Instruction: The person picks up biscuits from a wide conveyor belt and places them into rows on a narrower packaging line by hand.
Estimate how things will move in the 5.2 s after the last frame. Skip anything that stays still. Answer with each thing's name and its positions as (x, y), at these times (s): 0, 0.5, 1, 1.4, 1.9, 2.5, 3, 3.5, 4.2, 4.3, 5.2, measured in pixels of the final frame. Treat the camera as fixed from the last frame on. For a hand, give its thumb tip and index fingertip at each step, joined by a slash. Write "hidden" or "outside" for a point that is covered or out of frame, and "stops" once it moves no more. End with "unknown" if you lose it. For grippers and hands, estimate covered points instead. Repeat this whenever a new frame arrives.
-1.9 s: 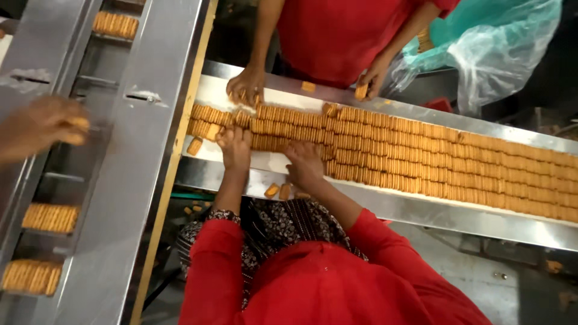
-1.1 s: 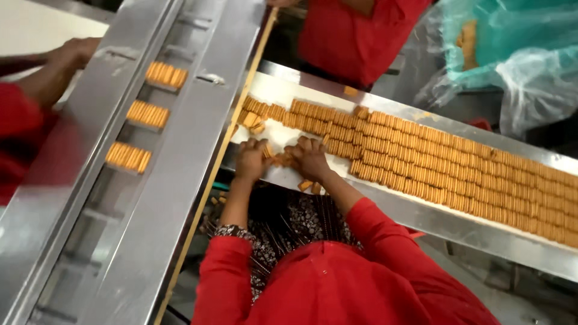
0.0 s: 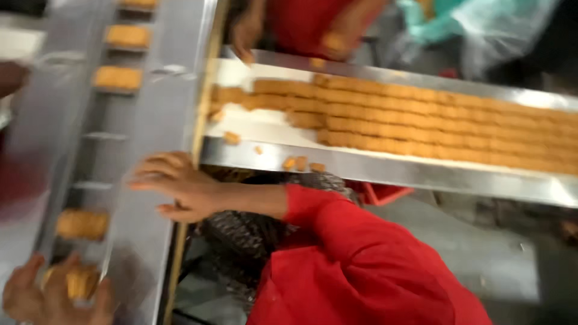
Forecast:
stack of biscuits 3: hidden (325, 140) (317, 147) (306, 149) (109, 289) outside (97, 174) stops
stack of biscuits 4: hidden (348, 144) (339, 149) (337, 150) (275, 161) outside (111, 124) stops
stack of biscuits 5: hidden hidden hidden hidden hidden hidden (267, 117) (273, 133) (267, 146) (263, 147) (238, 249)
left hand: (115, 274)/(92, 263) (324, 160)/(323, 135) (322, 164)/(315, 142) (310, 154)/(310, 139) (145, 272)/(133, 253) (129, 307)/(102, 283) (259, 147)/(258, 128) (268, 151)/(263, 126) (274, 158)/(270, 135) (273, 158)/(269, 135) (225, 257)/(229, 236)
right hand: (164, 209)/(141, 187) (357, 159)/(353, 144) (345, 160)/(345, 144) (323, 152)/(328, 141) (278, 158)/(277, 136) (141, 261)/(80, 253) (301, 148)/(298, 130) (299, 153)/(293, 135) (279, 152)/(283, 131) (273, 155)/(280, 131) (270, 162)/(265, 146)

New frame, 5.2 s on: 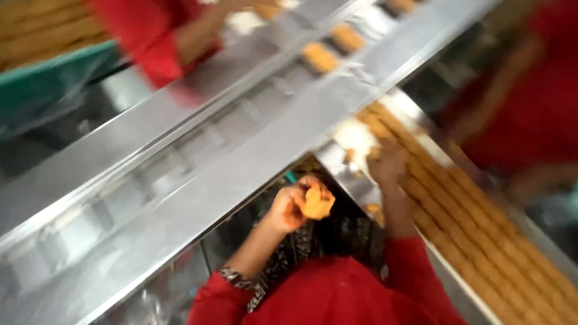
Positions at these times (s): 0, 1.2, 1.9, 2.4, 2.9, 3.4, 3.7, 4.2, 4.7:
stack of biscuits 5: (316, 202) (247, 116) (247, 116) hidden hidden hidden hidden hidden hidden
stack of biscuits 6: hidden hidden (399, 173) (377, 165) (373, 169) (230, 182) (128, 219) (140, 219) hidden
stack of biscuits 7: hidden hidden (432, 186) (413, 181) (408, 184) (285, 166) (183, 207) (155, 203) (211, 199)
left hand: (296, 204)/(311, 192) (278, 176)/(287, 167) (400, 186)/(407, 157) (397, 174)/(400, 162) (383, 170)/(384, 159) (227, 206)/(226, 179) (129, 236)/(123, 221) (145, 237)/(127, 201) (293, 237)/(300, 223)
right hand: (360, 174)/(366, 159) (392, 190)/(394, 174) (413, 202)/(428, 185) (399, 173)/(414, 166) (392, 174)/(408, 167) (287, 169)/(292, 141) (210, 210)/(186, 185) (187, 213)/(142, 174) (393, 194)/(401, 181)

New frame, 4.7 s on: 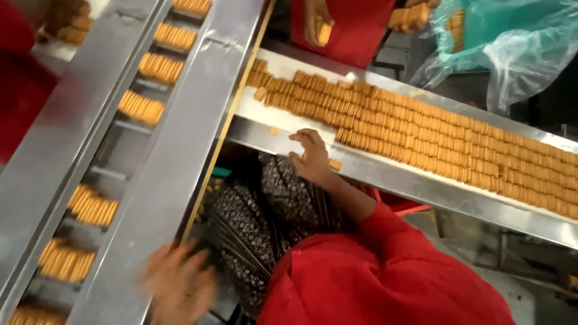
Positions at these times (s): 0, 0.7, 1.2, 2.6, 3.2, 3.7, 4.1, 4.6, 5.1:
stack of biscuits 8: hidden (265, 130) (247, 141) (83, 237) stops
stack of biscuits 9: hidden (285, 128) (269, 133) (105, 184) stops
stack of biscuits 10: hidden hidden hidden hidden (315, 141) (288, 165) (196, 286) outside (56, 303)
stack of biscuits 11: hidden hidden hidden hidden (339, 148) (315, 166) (288, 174) outside (106, 208)
left hand: (204, 262)/(200, 248) (277, 141)/(258, 120) (259, 145)/(249, 133) (87, 280)/(57, 264) (318, 162)/(311, 140) (299, 173)/(296, 156) (218, 262)/(214, 239) (84, 323)/(76, 308) (235, 298)/(242, 284)
right hand: (288, 156)/(287, 141) (293, 139)/(287, 125) (262, 139)/(268, 126) (161, 233)/(119, 220) (344, 172)/(340, 150) (307, 168)/(314, 152) (287, 158)/(294, 131) (106, 282)/(26, 278) (277, 167)/(282, 144)

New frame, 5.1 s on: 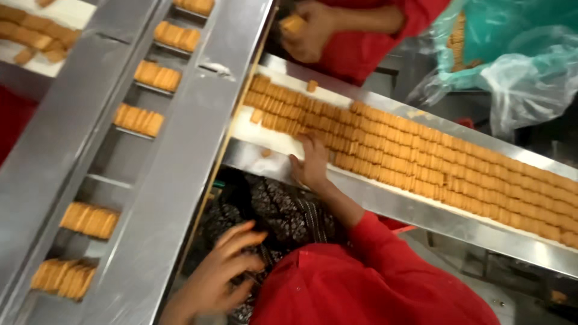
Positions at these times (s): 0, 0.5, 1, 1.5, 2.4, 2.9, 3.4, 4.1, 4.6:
stack of biscuits 12: hidden (281, 141) (265, 157) (267, 177) (100, 247) (112, 212) (129, 176) (144, 147) (143, 128)
stack of biscuits 13: hidden (303, 144) (284, 153) (285, 152) (100, 215) (115, 188) hidden hidden hidden
left hand: (241, 276)/(250, 262) (295, 157)/(276, 131) (279, 165)/(265, 145) (269, 178)/(266, 163) (110, 257)/(100, 241) (71, 226)/(63, 210) (103, 189)/(99, 182) (129, 156)/(122, 149) (114, 146)/(105, 131)
right hand: (286, 155)/(293, 133) (317, 155)/(309, 140) (277, 159)/(279, 144) (281, 175)/(277, 145) (127, 223)/(55, 208) (130, 188)/(105, 192) (132, 164)/(112, 162) (144, 136)/(124, 127) (134, 111)/(121, 106)

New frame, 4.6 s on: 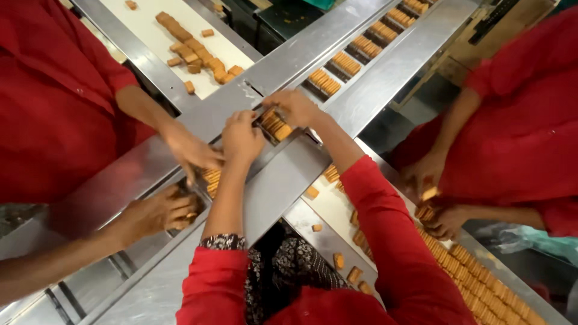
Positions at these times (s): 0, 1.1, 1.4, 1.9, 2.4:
stack of biscuits 12: (276, 125) (293, 121) (301, 121) hidden hidden
left hand: (255, 128)/(255, 116) (284, 116)/(285, 108) (339, 145)/(343, 137) (386, 214)/(388, 195) (387, 218)/(392, 210)
right hand: (279, 112)/(272, 105) (351, 106)/(345, 90) (425, 223)/(428, 213) (435, 279)/(437, 271) (416, 266)/(417, 259)

